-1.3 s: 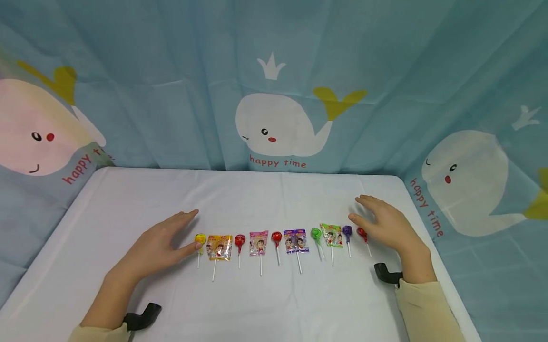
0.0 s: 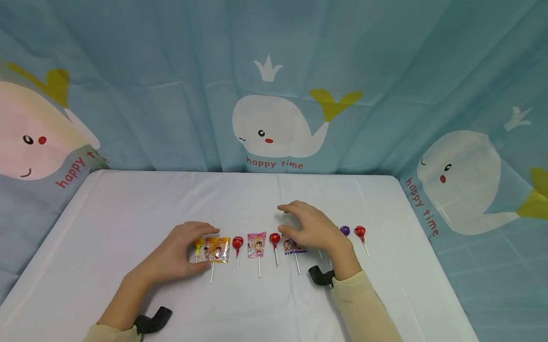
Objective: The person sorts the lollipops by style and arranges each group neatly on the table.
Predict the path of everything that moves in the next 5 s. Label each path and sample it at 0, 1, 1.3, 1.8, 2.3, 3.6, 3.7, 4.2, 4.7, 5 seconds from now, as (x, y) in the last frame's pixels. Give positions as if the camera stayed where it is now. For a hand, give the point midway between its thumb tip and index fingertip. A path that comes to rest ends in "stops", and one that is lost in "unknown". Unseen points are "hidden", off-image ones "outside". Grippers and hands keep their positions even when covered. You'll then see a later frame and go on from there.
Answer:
orange packet lollipop: (217, 250) (217, 249) (217, 249) (216, 244) (213, 230) (210, 205) stops
left hand: (207, 251) (210, 253) (211, 252) (211, 247) (207, 233) (203, 209) (203, 209) (198, 213) (201, 218) (202, 221)
right hand: (273, 221) (253, 245) (252, 246) (252, 247) stops

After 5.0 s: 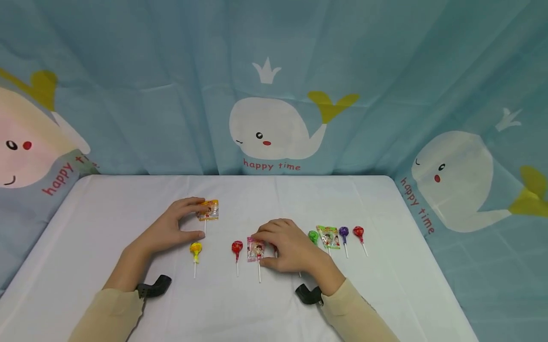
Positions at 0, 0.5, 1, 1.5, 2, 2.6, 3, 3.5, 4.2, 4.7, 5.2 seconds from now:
pink packet lollipop: (257, 249) (257, 247) (258, 245) (258, 244) (258, 238) (256, 226) (251, 219) (247, 210) (239, 206) (234, 207) (229, 207)
right hand: (249, 252) (250, 253) (250, 253) (251, 250) (251, 244) (250, 231) (246, 223) (241, 214) (234, 209) (228, 209) (222, 210)

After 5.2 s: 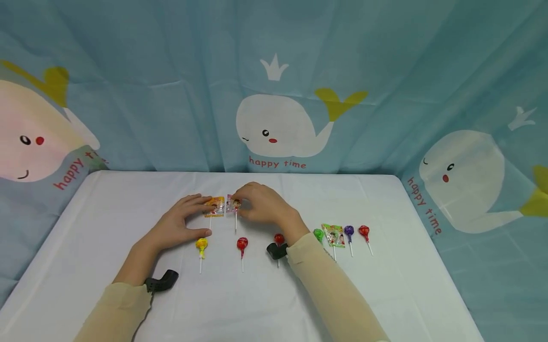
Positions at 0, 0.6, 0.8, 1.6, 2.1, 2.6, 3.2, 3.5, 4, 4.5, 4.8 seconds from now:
right hand: (228, 207) (225, 208) (224, 209) (224, 209) (224, 208) (229, 208) (237, 214) (241, 215) (251, 218) (259, 220) (263, 220)

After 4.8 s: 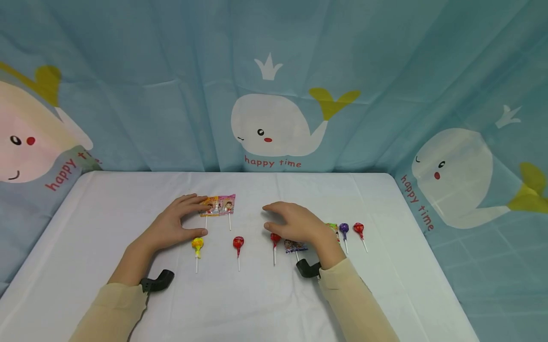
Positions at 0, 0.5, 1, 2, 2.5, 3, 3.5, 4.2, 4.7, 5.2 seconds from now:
right hand: (259, 219) (268, 219) (275, 225) (284, 240) stops

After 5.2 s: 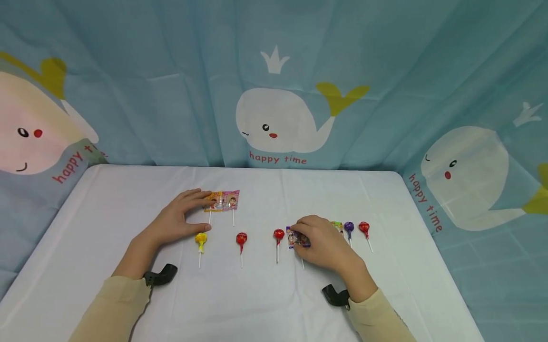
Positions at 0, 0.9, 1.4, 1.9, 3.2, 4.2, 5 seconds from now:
purple packet lollipop: (299, 237) (299, 237) (299, 235) (298, 234) (291, 214) (275, 198) (263, 191)
right hand: (288, 240) (289, 238) (290, 237) (288, 235) (281, 215) (263, 199) (252, 192)

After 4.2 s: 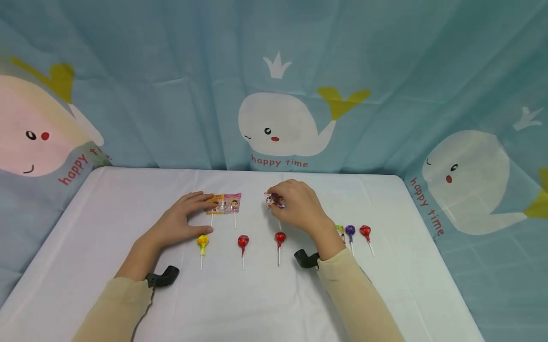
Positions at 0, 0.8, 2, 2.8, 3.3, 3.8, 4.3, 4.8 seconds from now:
purple packet lollipop: (277, 200) (265, 193) (251, 194) (247, 198) (247, 200) stops
right hand: (265, 201) (254, 194) (240, 195) (238, 199) (237, 201) (238, 203) (242, 202) (251, 202)

